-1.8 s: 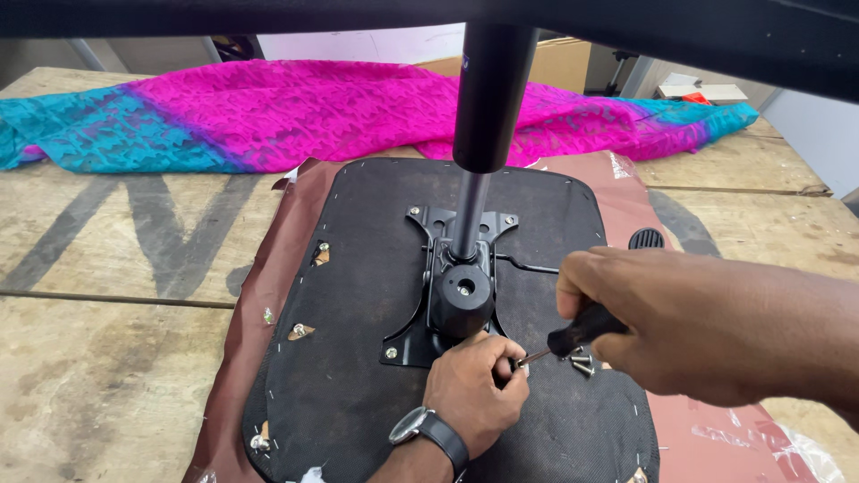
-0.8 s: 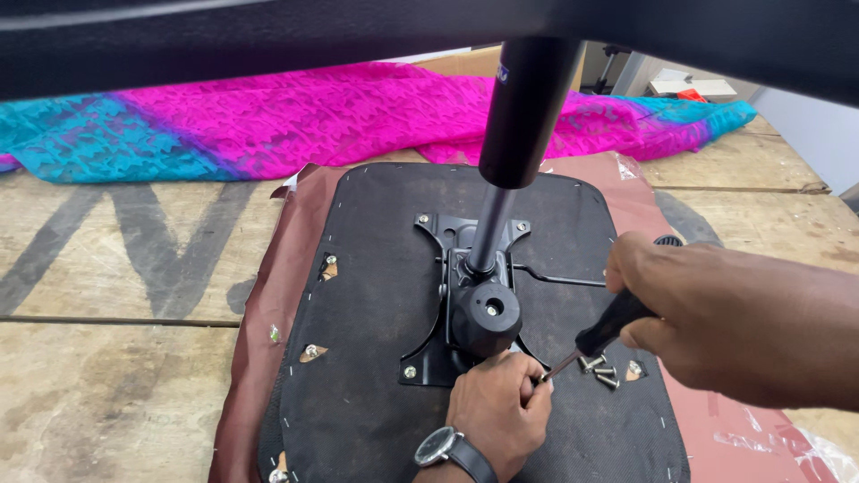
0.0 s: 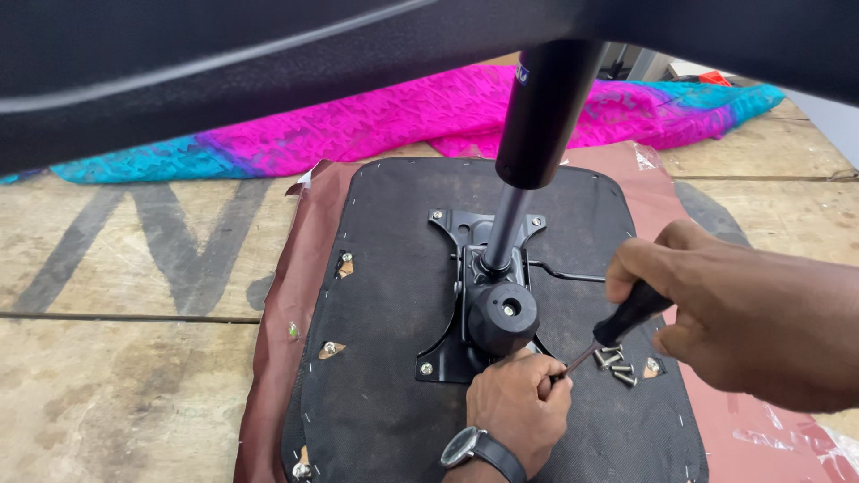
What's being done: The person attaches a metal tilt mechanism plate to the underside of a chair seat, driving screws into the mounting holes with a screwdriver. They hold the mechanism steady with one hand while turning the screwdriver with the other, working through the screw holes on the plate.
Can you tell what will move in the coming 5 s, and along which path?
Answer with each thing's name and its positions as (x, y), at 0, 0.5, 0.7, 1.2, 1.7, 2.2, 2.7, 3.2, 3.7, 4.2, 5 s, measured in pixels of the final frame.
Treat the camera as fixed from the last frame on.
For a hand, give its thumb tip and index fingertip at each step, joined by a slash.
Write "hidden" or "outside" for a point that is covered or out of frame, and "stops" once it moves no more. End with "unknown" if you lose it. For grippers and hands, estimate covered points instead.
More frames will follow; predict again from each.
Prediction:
black-handled screwdriver: (615, 327) (618, 350) (625, 349) (632, 342) (626, 337) (632, 348) (633, 336) (625, 342) (610, 331) (623, 331) (639, 350)
left hand: (570, 379)/(563, 372) (585, 390)/(560, 393) (579, 390)/(558, 390) (578, 395)/(566, 379) (577, 385)/(565, 378) (585, 391)/(557, 386) (575, 391)/(563, 385) (582, 390)/(561, 387) (581, 393)/(558, 390) (577, 391)/(563, 387) (582, 387)/(566, 380)
right hand: (657, 334)/(632, 296) (612, 305)/(704, 345) (646, 326)/(650, 313) (642, 324)/(720, 330) (690, 348)/(660, 314) (645, 311)/(734, 348) (677, 324)/(702, 308) (630, 314)/(661, 311) (616, 306)/(680, 306) (670, 337)/(644, 308) (653, 333)/(678, 313)

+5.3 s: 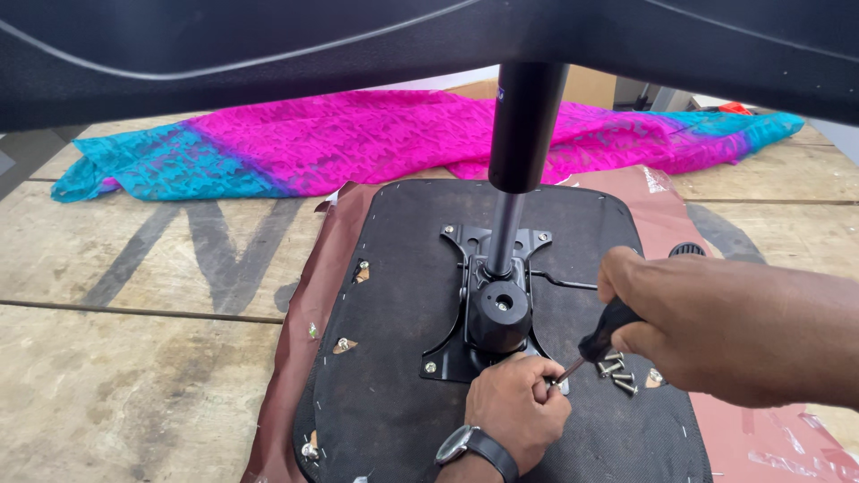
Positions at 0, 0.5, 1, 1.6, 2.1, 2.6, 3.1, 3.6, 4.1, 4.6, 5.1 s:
black-handled screwdriver: (599, 342) (609, 338) (599, 332) (600, 346) (589, 320) (603, 343) (600, 334) (608, 333) (610, 343) (585, 336) (580, 330)
right hand: (628, 343)/(637, 318) (612, 301)/(669, 315) (621, 312)/(669, 309) (599, 310)/(675, 354) (609, 298)/(652, 291) (612, 301)/(691, 349) (631, 326)/(625, 297) (604, 293)/(692, 355) (623, 357)/(612, 314) (607, 331)/(605, 296) (567, 293)/(632, 334)

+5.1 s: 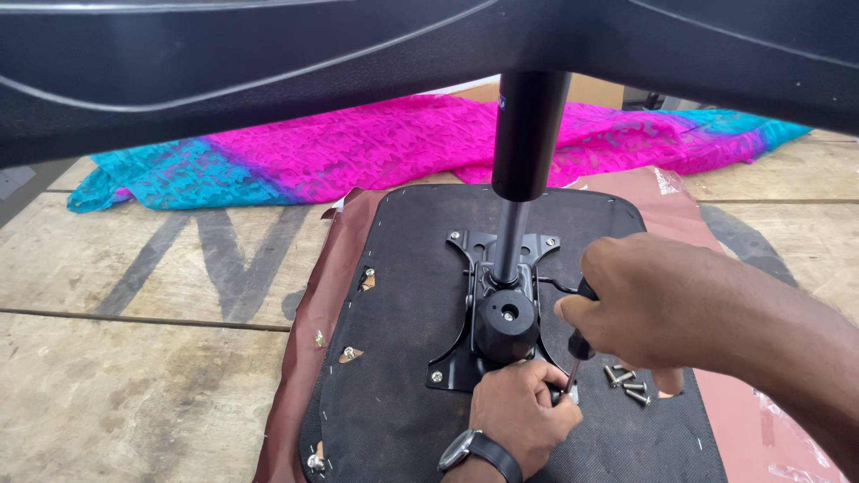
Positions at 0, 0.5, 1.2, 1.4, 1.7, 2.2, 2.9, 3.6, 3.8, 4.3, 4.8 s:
black-handled screwdriver: (582, 341) (608, 345) (613, 342) (621, 352) (607, 346) (592, 331) (603, 350) (593, 336) (609, 345) (604, 342) (605, 335)
right hand: (569, 304)/(636, 345) (625, 343)/(612, 303) (620, 287)/(692, 356) (624, 308)/(692, 349) (648, 344)/(616, 310) (584, 292)/(659, 339) (622, 347)/(605, 315) (583, 291)/(657, 349) (604, 294)/(691, 367) (642, 345)/(615, 307) (600, 296)/(681, 350)

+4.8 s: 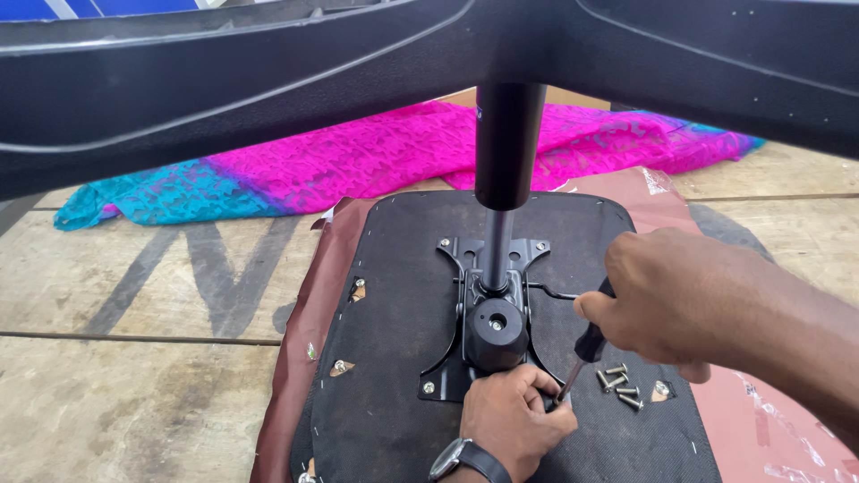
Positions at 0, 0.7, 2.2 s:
right hand: (587, 301)/(667, 355) (622, 347)/(595, 310) (580, 300)/(637, 309)

